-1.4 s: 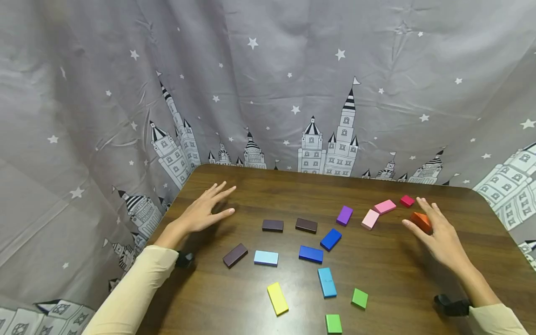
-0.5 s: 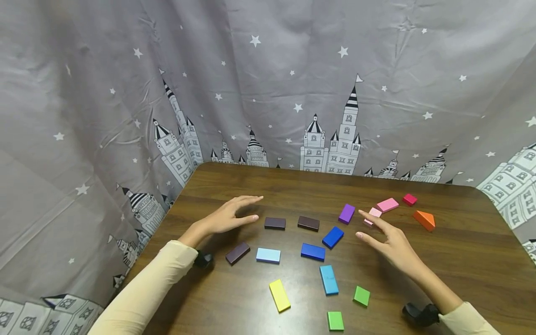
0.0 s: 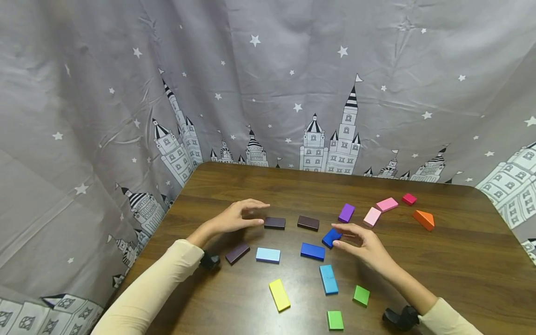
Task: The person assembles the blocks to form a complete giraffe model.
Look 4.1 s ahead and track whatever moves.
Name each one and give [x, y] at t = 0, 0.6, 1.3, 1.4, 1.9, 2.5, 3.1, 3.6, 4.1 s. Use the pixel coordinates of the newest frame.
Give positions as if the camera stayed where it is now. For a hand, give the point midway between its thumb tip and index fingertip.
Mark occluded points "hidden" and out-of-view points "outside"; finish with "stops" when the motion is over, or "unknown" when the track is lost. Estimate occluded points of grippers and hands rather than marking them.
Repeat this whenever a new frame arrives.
dark brown rectangular block: [275, 223] [275, 223] [275, 223] [275, 223] [275, 223] [272, 228] [273, 238] [274, 245] [273, 249]
pale blue rectangular block: [268, 255] [268, 255] [268, 255] [268, 255] [269, 254] [270, 258] [271, 264] stops
left hand: [256, 214] [260, 218] [262, 221] [261, 221] [261, 221] [259, 225] [259, 236] [260, 243] [260, 247]
right hand: [323, 234] [290, 246] [271, 253] [269, 254] [266, 256] [267, 260] [268, 266] stops

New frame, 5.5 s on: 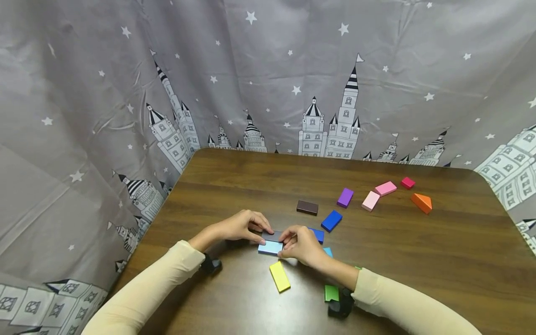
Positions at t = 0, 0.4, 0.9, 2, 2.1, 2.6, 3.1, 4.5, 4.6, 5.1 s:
dark blue rectangular block: [317, 235] [317, 235] [317, 235] [312, 235] [311, 234] [310, 234] [304, 239] [294, 252] stops
right hand: [270, 248] [286, 234] [304, 231] [307, 236] [307, 237] [306, 237] [300, 240] [289, 253] stops

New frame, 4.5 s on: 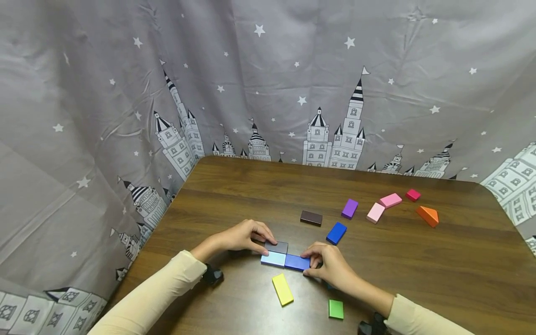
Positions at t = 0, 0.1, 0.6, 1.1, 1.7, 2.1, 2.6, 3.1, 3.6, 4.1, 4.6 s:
dark brown rectangular block: [312, 218] [312, 218] [312, 218] [312, 218] [312, 218] [312, 218] [312, 217] [312, 218] [311, 220] [303, 235] [301, 246]
right hand: [293, 264] [292, 264] [293, 263] [299, 239] [307, 218] [309, 219] [309, 221] [309, 220] [308, 221] [302, 237] [298, 247]

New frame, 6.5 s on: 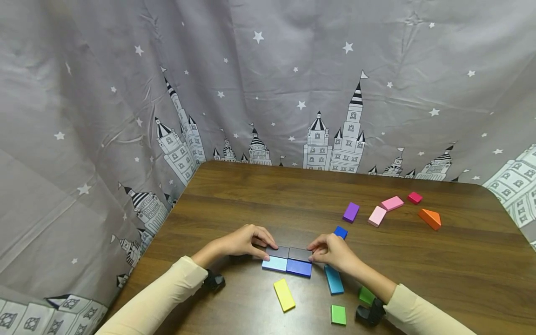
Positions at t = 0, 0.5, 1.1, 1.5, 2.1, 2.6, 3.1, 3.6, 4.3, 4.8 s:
yellow rectangular block: [285, 295] [285, 295] [285, 295] [285, 295] [285, 295] [285, 295] [286, 294] [281, 295] [270, 293] [266, 290]
left hand: [264, 253] [264, 253] [264, 251] [267, 256] [272, 284] [277, 293] [278, 294] [273, 294] [262, 291] [257, 290]

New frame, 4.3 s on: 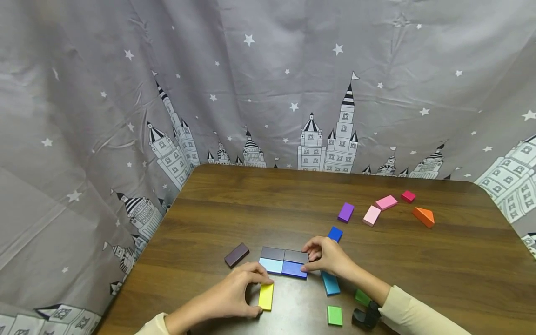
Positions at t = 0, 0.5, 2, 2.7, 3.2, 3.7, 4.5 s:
yellow rectangular block: [266, 296] [262, 293] [259, 284] stops
left hand: [258, 295] [253, 293] [250, 279] [256, 263] stops
right hand: [292, 260] [292, 260] [293, 261] [292, 261] [292, 261] [293, 260] [313, 265]

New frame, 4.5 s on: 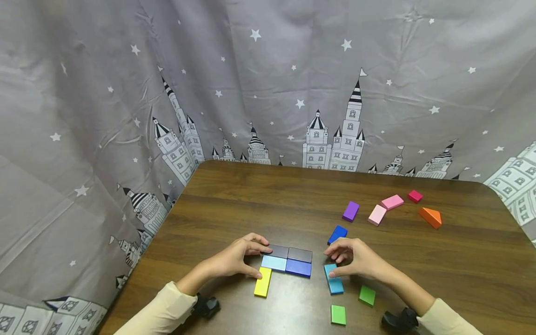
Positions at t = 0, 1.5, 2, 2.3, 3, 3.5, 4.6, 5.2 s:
turquoise rectangular block: [333, 279] [328, 272] [312, 283] [306, 286] [304, 291] stops
right hand: [317, 263] [318, 273] [303, 282] [297, 287] [295, 292] [295, 294] [297, 270] [296, 269]

